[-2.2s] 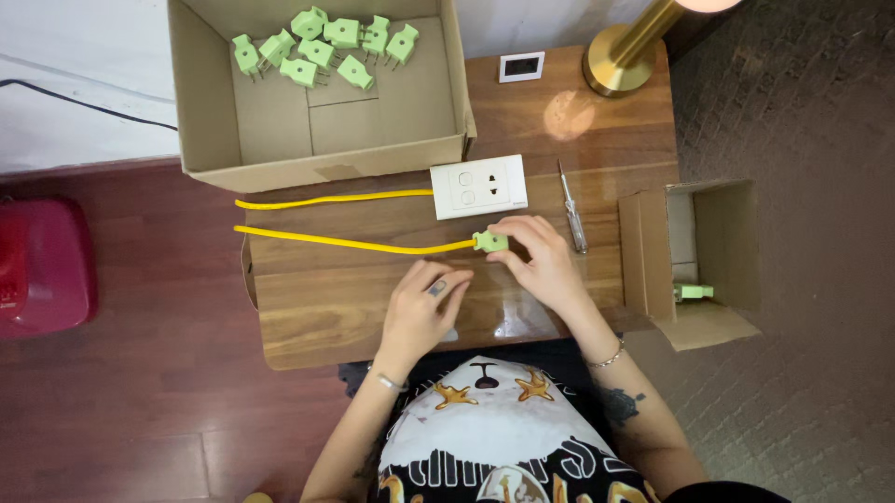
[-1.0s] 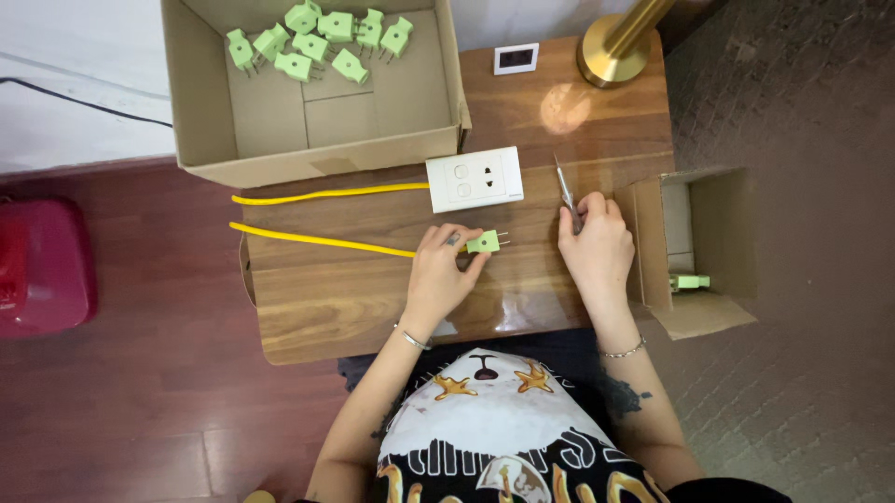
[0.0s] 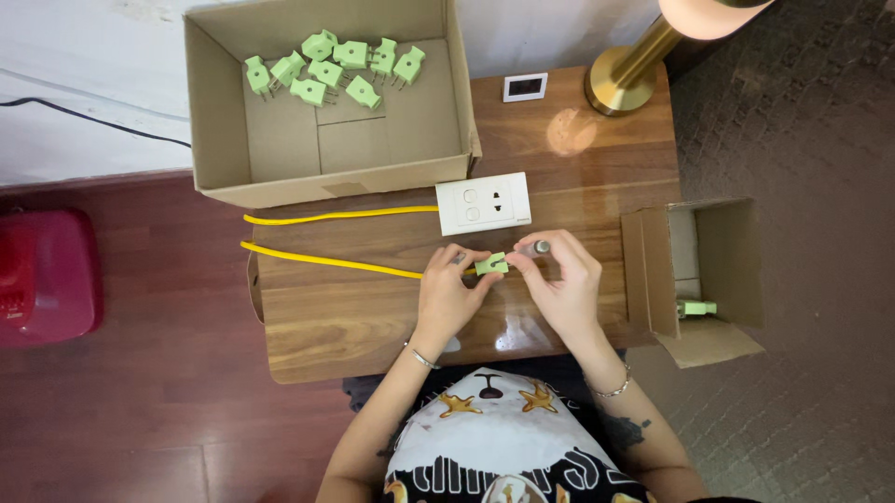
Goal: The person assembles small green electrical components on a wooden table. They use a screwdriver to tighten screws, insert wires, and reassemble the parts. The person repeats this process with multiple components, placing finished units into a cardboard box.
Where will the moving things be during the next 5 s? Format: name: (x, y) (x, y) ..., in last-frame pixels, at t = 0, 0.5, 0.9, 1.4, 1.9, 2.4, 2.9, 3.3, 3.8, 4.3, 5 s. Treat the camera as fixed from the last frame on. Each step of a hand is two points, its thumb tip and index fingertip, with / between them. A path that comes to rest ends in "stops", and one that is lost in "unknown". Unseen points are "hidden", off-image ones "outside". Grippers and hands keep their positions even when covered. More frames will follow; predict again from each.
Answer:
clear-handled screwdriver: (530, 251) (517, 251) (508, 257) (509, 271) (509, 273) (503, 268) (510, 267) (506, 252) (510, 261) (516, 273) (512, 266)
right hand: (508, 251)/(519, 249) (498, 254)/(507, 241) (491, 259)/(496, 252) (498, 268)/(488, 273) (494, 277)/(501, 265) (488, 287)/(483, 252) (488, 274)/(507, 262) (511, 262)/(494, 233) (505, 264)/(498, 255) (497, 283)/(507, 263) (495, 274)/(504, 257)

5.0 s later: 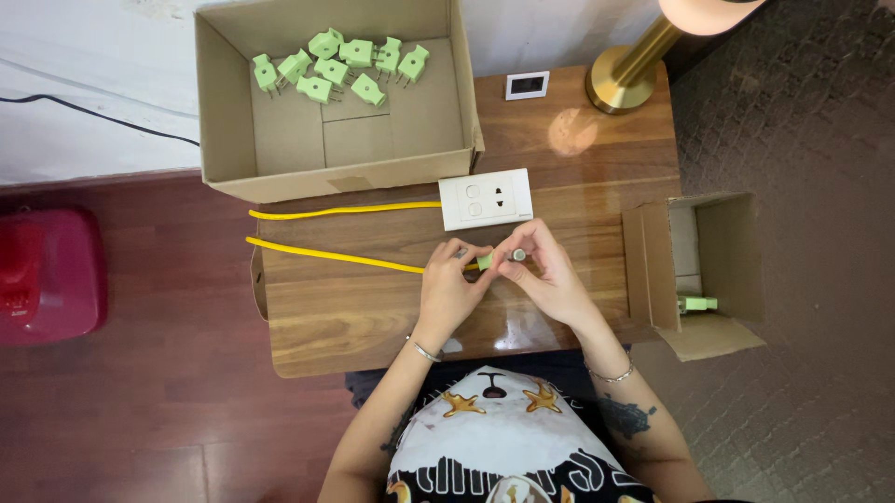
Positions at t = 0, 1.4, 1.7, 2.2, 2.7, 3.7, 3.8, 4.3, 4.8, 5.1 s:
clear-handled screwdriver: (515, 256) (512, 253) (516, 262) (511, 255) (537, 257) (571, 204) stops
green plug base half: (485, 263) (490, 261) (490, 259) (490, 261) (494, 258) (495, 260) (496, 260) (496, 260) (503, 268) (499, 275)
green plug cover half: (485, 260) (490, 259) (490, 257) (490, 260) (494, 257) (495, 259) (496, 259) (496, 259) (503, 267) (499, 274)
metal plug prong: hidden hidden hidden hidden hidden (514, 249) (513, 249) (514, 249) (522, 256) (518, 267)
metal plug prong: hidden hidden hidden hidden hidden (515, 258) (514, 258) (515, 258) (524, 265) (519, 276)
left hand: (497, 269)/(491, 252) (503, 271)/(490, 252) (495, 271)/(490, 251) (504, 270)/(491, 250) (501, 269)/(490, 249) (495, 275)/(489, 251) (494, 274)/(490, 251) (493, 274)/(490, 252) (501, 280)/(500, 260) (497, 291)/(498, 267)
right hand: (498, 264)/(507, 248) (524, 252)/(492, 241) (494, 276)/(506, 254) (502, 263)/(500, 246) (533, 260)/(536, 245) (576, 233)/(570, 225) (576, 231)/(569, 225) (535, 249)/(525, 242) (537, 246)/(526, 239) (522, 259)/(515, 250)

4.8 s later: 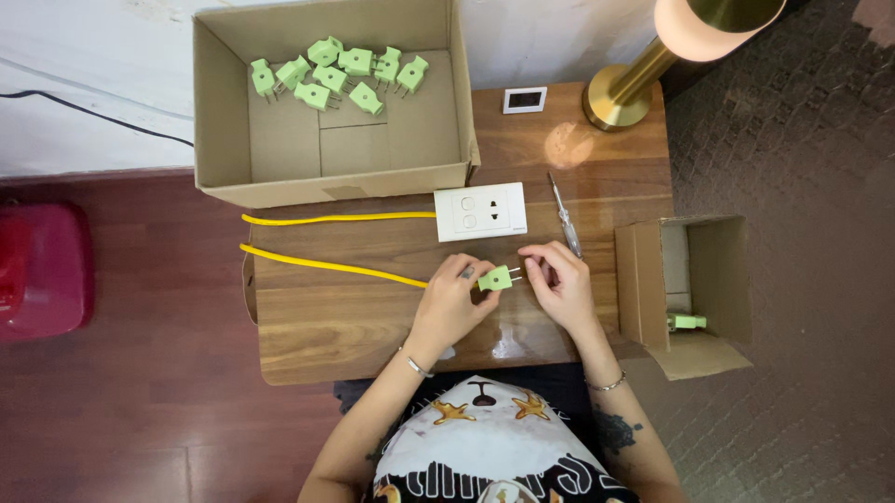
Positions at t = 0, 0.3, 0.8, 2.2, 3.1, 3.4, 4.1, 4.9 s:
green plug cover half: (495, 279) (492, 286) (489, 284) (505, 256) (498, 263) (496, 263) (514, 253) (516, 254)
left hand: (493, 292)/(492, 273) (488, 303)/(490, 280) (484, 301)/(485, 273) (469, 292)/(467, 289) stops
right hand: (529, 260)/(519, 253) (515, 273)/(508, 263) (494, 295)/(493, 275) (510, 270)/(510, 246) (510, 268)/(500, 259) (509, 267)/(498, 261) (524, 267)/(518, 257) (512, 280)/(511, 280)

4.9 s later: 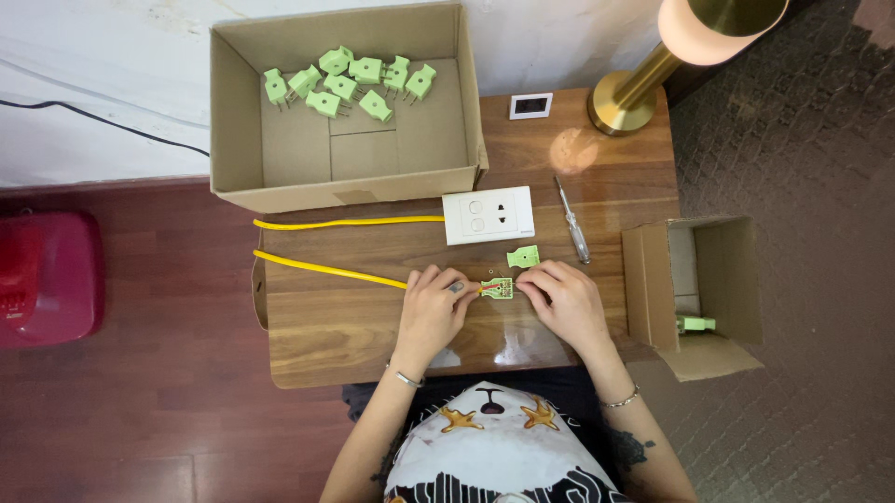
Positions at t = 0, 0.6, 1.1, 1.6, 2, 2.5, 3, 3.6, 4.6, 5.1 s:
yellow cable: (368, 278) (368, 277) (367, 276) (367, 277) (369, 278) (369, 277) (371, 278) (381, 273) (381, 264) (379, 263)
left hand: (477, 294)/(477, 291) (476, 294)/(476, 291) (475, 295)/(477, 291) (477, 296)/(478, 292) (470, 297)/(478, 292) (465, 300)/(477, 292) (466, 301)/(477, 298) (480, 268)/(487, 268) (465, 264)/(474, 257) (472, 282)/(477, 273)
right hand: (520, 283)/(518, 283) (534, 277)/(532, 277) (521, 289)/(520, 286) (518, 295)/(516, 292) (521, 292)/(517, 292) (538, 285)/(535, 283) (511, 297)/(511, 278) stops

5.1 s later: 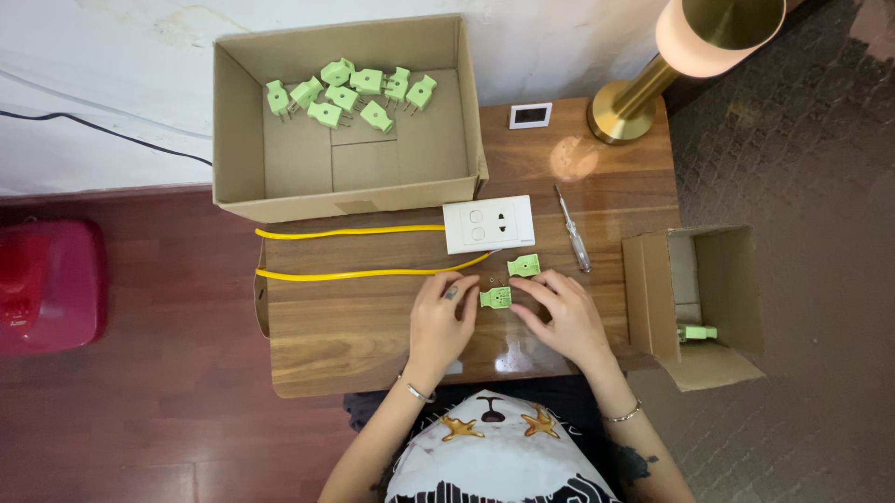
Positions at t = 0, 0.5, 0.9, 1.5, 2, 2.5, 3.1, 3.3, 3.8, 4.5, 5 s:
metal plug prong: hidden (526, 286) (529, 288) (512, 301) stops
left hand: (472, 290)/(477, 282) (498, 308)/(491, 285) stops
right hand: (514, 306)/(511, 284) (534, 293)/(531, 288) (537, 295)/(536, 291) (520, 303)/(518, 300) (532, 290)/(531, 286) (534, 287)/(534, 285) (519, 295)/(518, 293) (519, 291)/(518, 290) (505, 301)/(504, 293) (529, 276)/(525, 261) (535, 275)/(531, 261)

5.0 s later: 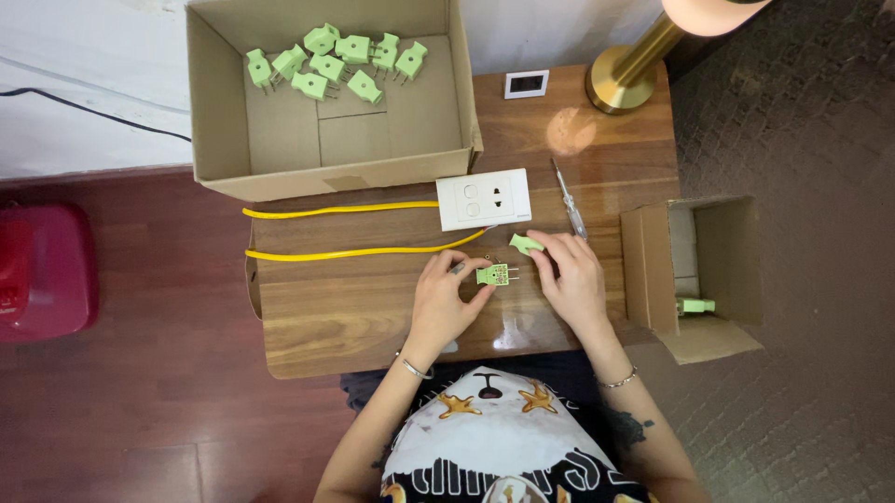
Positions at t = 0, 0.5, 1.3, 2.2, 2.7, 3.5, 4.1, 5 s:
green plug cover half: (526, 245) (524, 241) (494, 273) (492, 274) (492, 274) (494, 277) stops
left hand: (491, 289)/(489, 266) (492, 290)/(490, 266) (486, 296)/(485, 251) (488, 294)/(487, 258) (486, 284)/(485, 272) (487, 287)/(486, 275) (489, 258)/(485, 261) (492, 287)/(489, 280)
right hand: (531, 250)/(527, 236) (530, 251)/(533, 228) (499, 286)/(499, 262) (498, 288)/(497, 266) (499, 285)/(498, 268) stops

